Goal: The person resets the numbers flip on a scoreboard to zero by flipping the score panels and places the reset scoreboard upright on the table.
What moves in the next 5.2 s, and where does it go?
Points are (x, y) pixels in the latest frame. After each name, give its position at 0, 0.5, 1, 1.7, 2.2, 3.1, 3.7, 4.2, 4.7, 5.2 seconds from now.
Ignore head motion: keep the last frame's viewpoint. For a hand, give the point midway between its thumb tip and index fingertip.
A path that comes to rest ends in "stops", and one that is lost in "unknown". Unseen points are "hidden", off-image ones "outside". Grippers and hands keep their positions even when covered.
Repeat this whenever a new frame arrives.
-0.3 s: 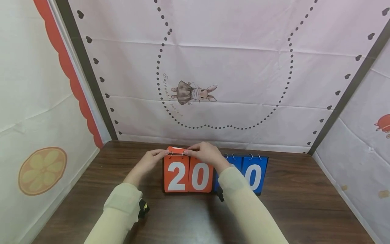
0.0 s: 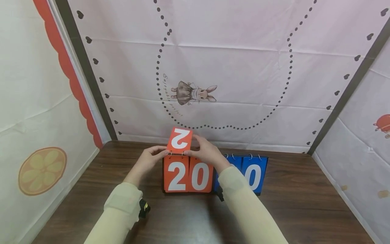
orange score card with 1 on the front and 2 on the back: (180, 140) (180, 133) (178, 132) (176, 136) (174, 141) (173, 165) (173, 170) (174, 173) stops
right hand: (180, 144) (179, 151) (179, 150) (180, 152) (180, 154) (179, 154) stops

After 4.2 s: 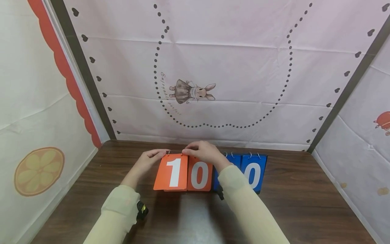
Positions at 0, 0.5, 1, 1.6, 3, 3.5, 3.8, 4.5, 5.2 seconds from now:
orange score card with 0 on the front and 1 on the back: hidden hidden hidden hidden (176, 131) (175, 132) (174, 134) (172, 148) (171, 175)

